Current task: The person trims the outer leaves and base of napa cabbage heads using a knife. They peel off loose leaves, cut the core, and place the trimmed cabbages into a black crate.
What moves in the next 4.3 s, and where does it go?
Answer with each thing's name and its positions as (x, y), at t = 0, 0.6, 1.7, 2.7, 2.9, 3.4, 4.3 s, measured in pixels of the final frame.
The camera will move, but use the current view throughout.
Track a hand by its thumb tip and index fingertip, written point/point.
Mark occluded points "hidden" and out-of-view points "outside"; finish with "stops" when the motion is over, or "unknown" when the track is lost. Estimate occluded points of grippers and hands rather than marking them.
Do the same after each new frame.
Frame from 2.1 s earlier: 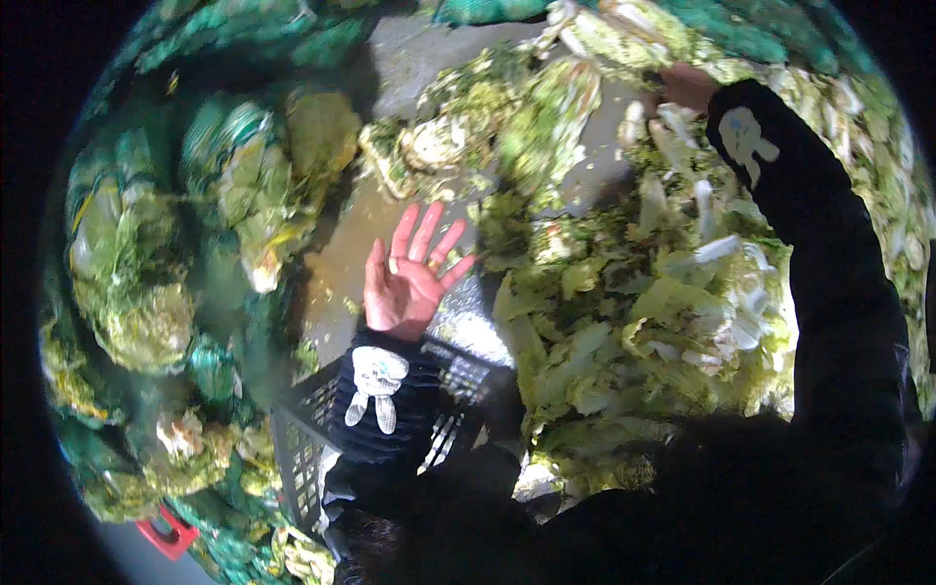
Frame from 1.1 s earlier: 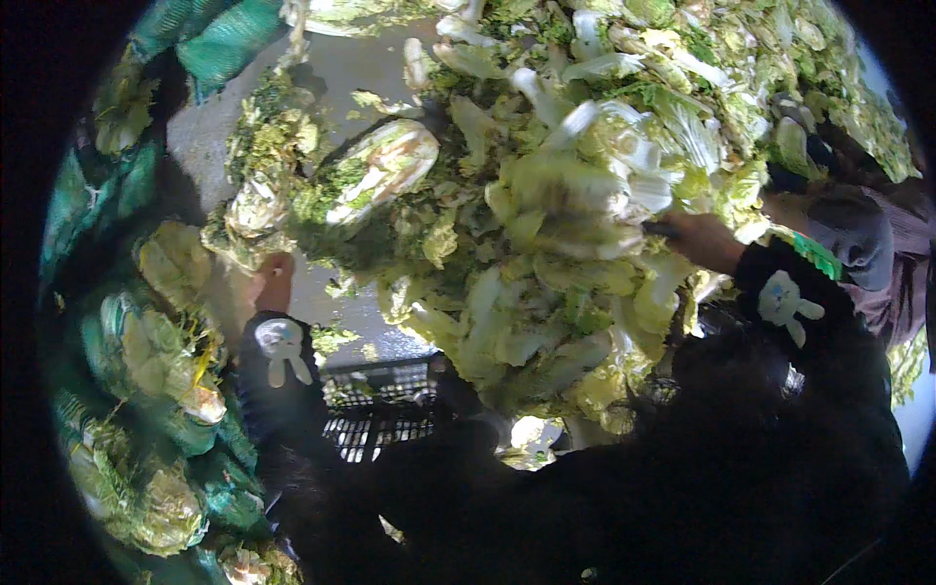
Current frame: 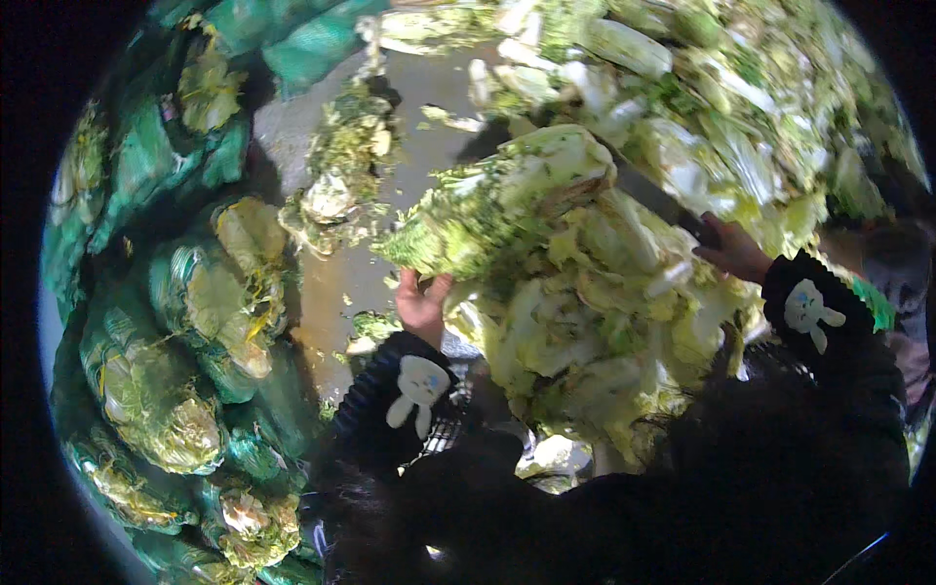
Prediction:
large knife with dark handle: (658, 202) (701, 227) (632, 204) (693, 237) (714, 276) (717, 208) (713, 232)
napa cabbage head: (500, 202) (599, 223) (584, 214) (602, 234) (611, 234) (605, 215) (593, 215)
left hand: (445, 279)/(428, 259) (550, 237)/(533, 210) (544, 258)/(524, 228) (565, 278)/(547, 244) (575, 282)/(559, 252) (582, 279)/(573, 262) (558, 213)/(550, 202)
right hand: (696, 252)/(697, 230) (719, 291)/(720, 273) (666, 269)/(663, 259) (749, 286)/(744, 274) (767, 299)/(762, 286) (772, 240)/(769, 228) (769, 255)/(766, 243)

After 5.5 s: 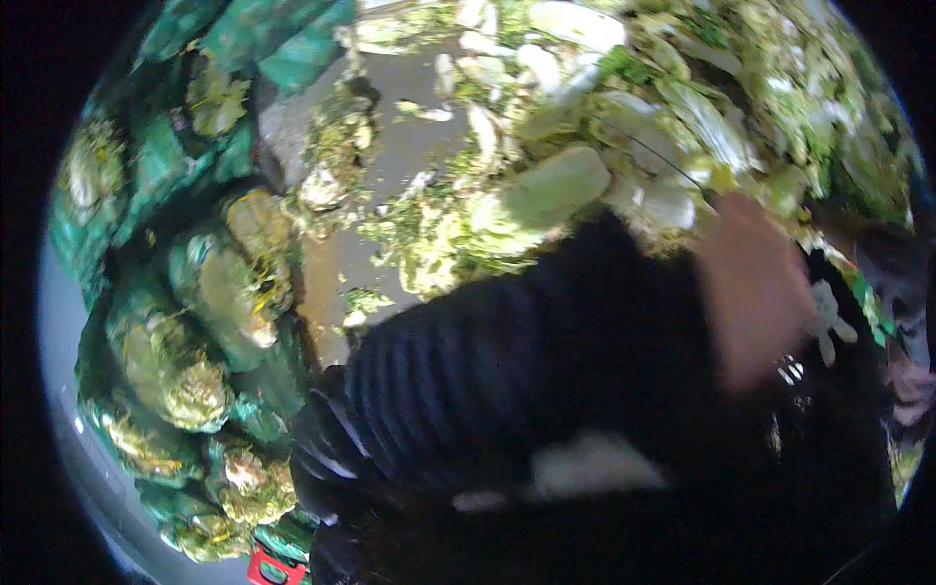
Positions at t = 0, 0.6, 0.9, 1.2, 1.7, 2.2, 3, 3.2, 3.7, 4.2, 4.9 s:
large knife with dark handle: (673, 167) (641, 157) (641, 161) (705, 198) (652, 204) (636, 240) (673, 210) (667, 210) (661, 214) (663, 211) (673, 224)
napa cabbage head: (538, 199) (545, 202) (574, 184) (576, 190) (566, 215) (546, 246) (586, 187) stops
left hand: (732, 288)/(739, 267) (512, 200)/(501, 182) (568, 189)/(550, 156) (569, 202)/(552, 162) (580, 241)/(582, 231) (583, 350)/(587, 331) (556, 192)/(571, 180) (544, 161)/(559, 151) (612, 156)/(619, 144) (560, 86)/(550, 72) (433, 47)/(527, 42)
right hand: (721, 222)/(722, 211) (699, 203)/(702, 186) (696, 218)/(704, 204) (748, 265)/(756, 245) (708, 267)/(713, 243) (685, 294)/(686, 276) (712, 259)/(721, 238) (712, 261)/(721, 239) (712, 267)/(723, 245) (710, 275)/(714, 261) (697, 152)/(699, 131)

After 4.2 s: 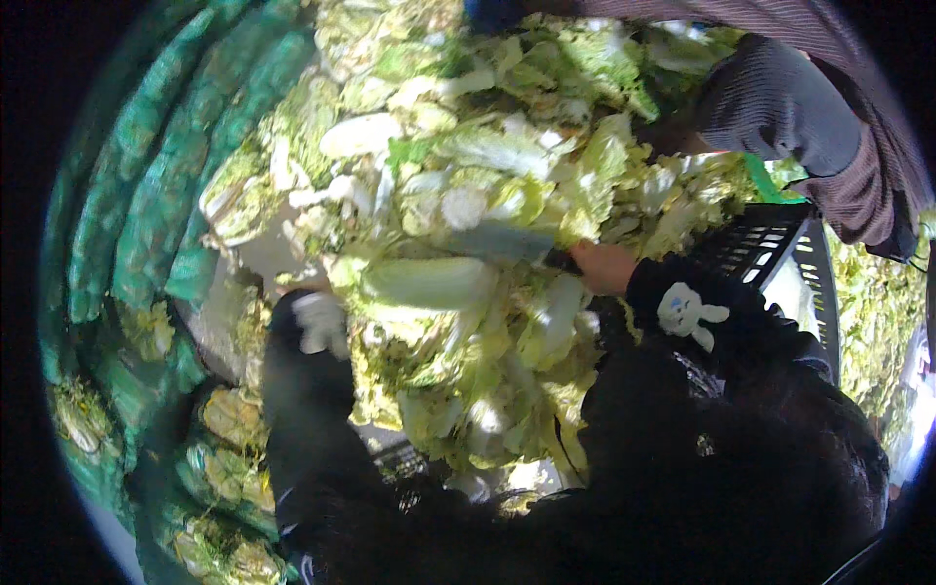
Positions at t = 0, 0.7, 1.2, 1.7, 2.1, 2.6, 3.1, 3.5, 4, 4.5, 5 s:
left hand: (345, 229)/(344, 210) (240, 275)/(297, 219) (349, 359)/(333, 320) (566, 364)/(536, 314) (571, 400)/(543, 355) (469, 380)/(480, 323) (384, 255)/(463, 184) (432, 216)/(496, 168) (458, 255)/(541, 196) (430, 266)/(501, 202) (509, 271)/(533, 246)
right hand: (586, 273)/(584, 258) (494, 188)/(486, 167) (547, 238)/(534, 222) (678, 339)/(671, 318) (740, 337)/(730, 321) (728, 315)/(712, 295) (571, 187)/(575, 177) (514, 270)/(506, 224) (536, 233)/(539, 210) (527, 265)/(529, 237) (519, 263)/(519, 242)

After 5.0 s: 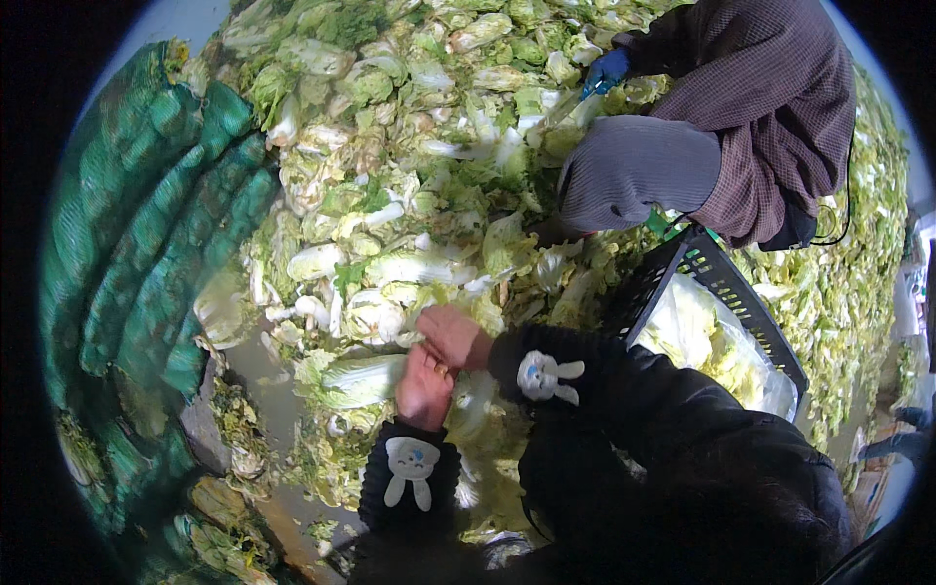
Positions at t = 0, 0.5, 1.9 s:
napa cabbage head: (358, 380) (358, 380) (339, 375)
left hand: (413, 352)/(433, 332) (437, 430)/(441, 413) (391, 424)/(389, 414)
right hand: (424, 347)/(422, 331) (438, 305)/(435, 287) (356, 364)/(343, 350)

